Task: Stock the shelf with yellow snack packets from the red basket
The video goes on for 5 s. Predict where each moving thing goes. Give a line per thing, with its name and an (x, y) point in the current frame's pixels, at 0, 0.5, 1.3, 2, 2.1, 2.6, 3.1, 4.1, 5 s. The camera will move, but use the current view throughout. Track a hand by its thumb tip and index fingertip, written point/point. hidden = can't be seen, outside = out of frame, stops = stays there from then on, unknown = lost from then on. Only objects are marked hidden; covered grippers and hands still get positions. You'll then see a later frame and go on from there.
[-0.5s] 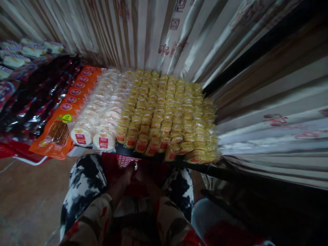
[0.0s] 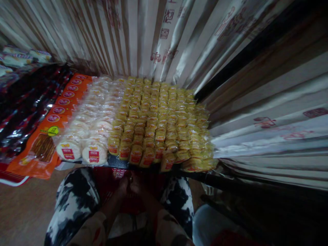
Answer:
yellow snack packet with red label: hidden (132, 180) (141, 206) (152, 208) (151, 209) (174, 185) (180, 171) (181, 165) (182, 162)

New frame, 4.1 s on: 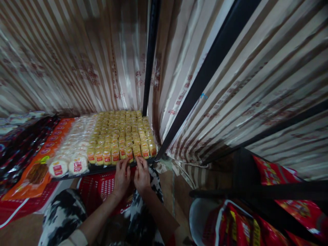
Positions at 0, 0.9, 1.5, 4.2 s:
left hand: (128, 166)/(130, 158) (128, 163)/(132, 152) (129, 162)/(132, 152) unknown
right hand: (138, 170)/(136, 155) (138, 167)/(138, 154) (137, 167)/(138, 154) (116, 189)/(112, 190)

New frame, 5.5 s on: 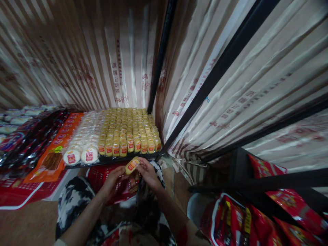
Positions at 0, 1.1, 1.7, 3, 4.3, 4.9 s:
yellow snack packet with red label: (132, 165) (131, 149) (130, 147) stops
left hand: (126, 170)/(129, 169) (131, 165)/(133, 155) (134, 164)/(133, 154) (135, 158)/(132, 148) stops
right hand: (135, 165)/(135, 160) (134, 152)/(132, 143) (135, 159)/(134, 148) stops

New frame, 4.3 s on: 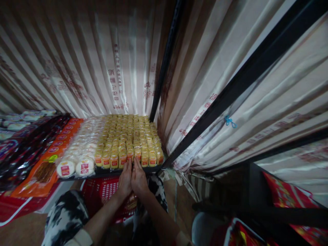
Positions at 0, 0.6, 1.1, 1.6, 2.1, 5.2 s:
left hand: (133, 172)/(131, 160) (134, 172)/(132, 160) (133, 172)/(131, 161) (128, 175)/(124, 164) (125, 173)/(122, 160) unknown

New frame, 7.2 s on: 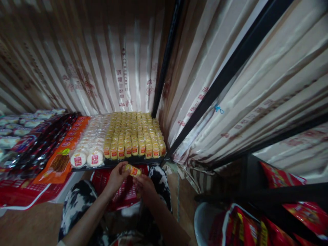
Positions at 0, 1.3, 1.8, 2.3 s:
yellow snack packet with red label: (133, 171) (135, 152) stops
left hand: (130, 169)/(128, 163) (135, 152)/(139, 147) (133, 154)/(136, 147) (133, 165)/(137, 156)
right hand: (136, 175)/(137, 175) (138, 166)/(134, 156) stops

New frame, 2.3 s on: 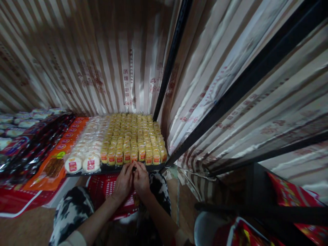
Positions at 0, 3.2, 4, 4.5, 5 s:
yellow snack packet with red label: hidden hidden (123, 190) (131, 190) (135, 183)

